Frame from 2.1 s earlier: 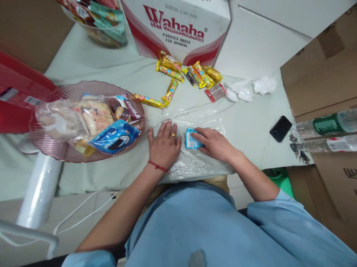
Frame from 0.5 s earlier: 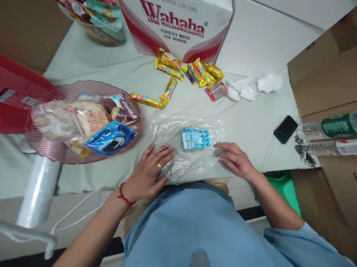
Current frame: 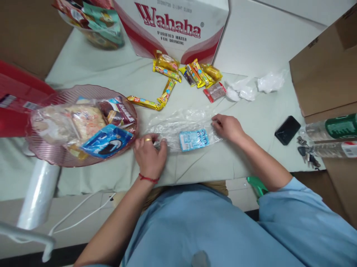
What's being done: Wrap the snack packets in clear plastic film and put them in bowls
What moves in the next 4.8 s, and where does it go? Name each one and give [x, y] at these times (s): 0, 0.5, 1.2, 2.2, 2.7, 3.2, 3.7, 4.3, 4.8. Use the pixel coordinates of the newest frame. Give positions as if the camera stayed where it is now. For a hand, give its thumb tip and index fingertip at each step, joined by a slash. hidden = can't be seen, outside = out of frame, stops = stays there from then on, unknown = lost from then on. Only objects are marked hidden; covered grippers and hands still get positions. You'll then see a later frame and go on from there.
light blue snack packet: [194, 139] [195, 139] [195, 139] [194, 137] [190, 138] [192, 137] [172, 104] [76, 103] [76, 103]
clear plastic film sheet: [187, 132] [185, 131] [186, 142] [203, 136] [191, 138] [192, 137] [170, 104] [76, 103] [76, 103]
left hand: [162, 139]/[158, 137] [182, 158]/[194, 144] [154, 164]/[158, 161] [199, 153]/[206, 142] [196, 154]/[201, 150] [160, 167]/[167, 163] [163, 166]/[169, 161] [162, 166]/[168, 161] [140, 173]/[147, 170]
right hand: [214, 123]/[212, 121] [188, 117]/[185, 100] [198, 151]/[188, 145] [220, 134]/[221, 124] [190, 135]/[189, 137] [180, 148]/[184, 140] [169, 80]/[165, 82] [31, 93]/[54, 100] [120, 48]/[117, 48]

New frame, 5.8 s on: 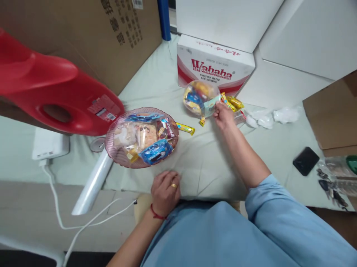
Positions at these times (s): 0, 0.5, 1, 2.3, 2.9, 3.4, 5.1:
light blue snack packet: [144, 118] [144, 118] [144, 118] [144, 118] [144, 118] [240, 96] hidden
clear plastic film sheet: [144, 118] [144, 118] [144, 118] [144, 118] [144, 118] [240, 96] hidden
pink bowl of wrapped snacks: [142, 138] [142, 138] [142, 138] [142, 138] [143, 137] [216, 121] [306, 133]
clear plastic bowl: [201, 99] hidden hidden [147, 123] stops
bunch of assorted snack packets: [201, 98] [200, 105] [210, 104] stops
left hand: [177, 179]/[184, 176] [201, 124]/[186, 115] [216, 125]/[207, 108] [209, 144]/[207, 130] [164, 175]/[167, 172] [192, 185]/[199, 181] [174, 159]/[173, 153]

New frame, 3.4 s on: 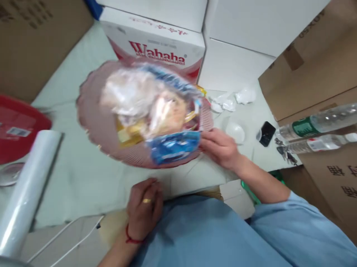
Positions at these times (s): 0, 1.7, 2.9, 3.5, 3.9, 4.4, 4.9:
pink bowl of wrapped snacks: [144, 113] [260, 109] stops
crumpled clear plastic film: [227, 102] hidden [233, 128] [195, 137] [188, 151] [189, 152] [191, 159]
left hand: [159, 188]/[165, 182] [131, 166]/[129, 160] [205, 119]/[198, 109] [194, 145]/[191, 145] [184, 145]/[184, 150] [174, 145]/[178, 148] [187, 149]/[185, 151]

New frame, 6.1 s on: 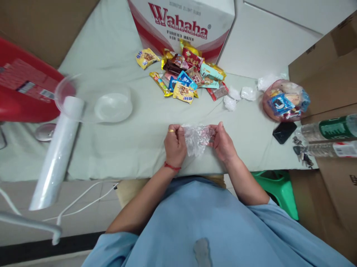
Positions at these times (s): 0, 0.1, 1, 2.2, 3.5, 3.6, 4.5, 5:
crumpled clear plastic film: [197, 139] [194, 138] [206, 136] [198, 118] [190, 128] [190, 128] [190, 126] [191, 130]
left hand: [182, 127]/[183, 131] [181, 127]/[182, 131] [202, 132]/[198, 133] [169, 131]/[170, 130] [189, 138]/[187, 133] [188, 136]/[187, 136] [187, 135]/[185, 134] [186, 138]/[184, 140]
right hand: [212, 125]/[207, 129] [201, 133]/[201, 133] [208, 129]/[210, 132] [227, 118]/[229, 116] [195, 137]/[195, 133] [194, 135]/[194, 134] [202, 135]/[202, 129] [203, 134]/[202, 134]

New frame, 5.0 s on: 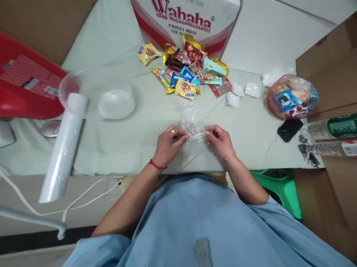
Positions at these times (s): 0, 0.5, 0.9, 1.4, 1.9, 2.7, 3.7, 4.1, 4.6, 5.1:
crumpled clear plastic film: [193, 128] [193, 130] [192, 130] [192, 127] [190, 133] [186, 141] [189, 131] [197, 119] [193, 119] [192, 123]
left hand: [188, 135]/[187, 137] [192, 139]/[190, 141] [179, 133]/[178, 141] [183, 134]/[181, 140] [174, 142]/[173, 142] [154, 139]/[150, 139] [145, 116]/[146, 121] [176, 123]/[179, 116] [169, 114]/[176, 114] [168, 122]/[171, 118]
right hand: [205, 132]/[205, 131] [206, 131]/[206, 129] [202, 138]/[207, 123] [205, 133]/[204, 130] [200, 140]/[200, 130] [213, 138]/[214, 138] [217, 116]/[218, 121] [222, 108]/[222, 103] [194, 141]/[192, 141] [209, 143]/[201, 134]

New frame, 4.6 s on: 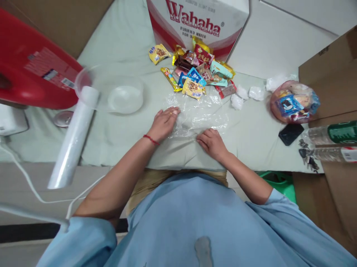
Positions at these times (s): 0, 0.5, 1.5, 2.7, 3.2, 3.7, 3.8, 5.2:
crumpled clear plastic film: [198, 117] [199, 120] [197, 120] [198, 128] [199, 135] [201, 133] [201, 132] [199, 137]
golden yellow snack packet: [201, 45] [201, 45] [201, 45] [201, 45] [201, 45] [204, 50] [205, 48] [197, 128]
left hand: [176, 112]/[182, 112] [176, 118]/[178, 115] [190, 115]/[187, 112] [189, 121]/[190, 116] [178, 127]/[182, 115] [179, 127]/[183, 114] [179, 127]/[183, 114] [180, 133]/[180, 119]
right hand: [198, 139]/[196, 139] [214, 140]/[207, 131] unknown

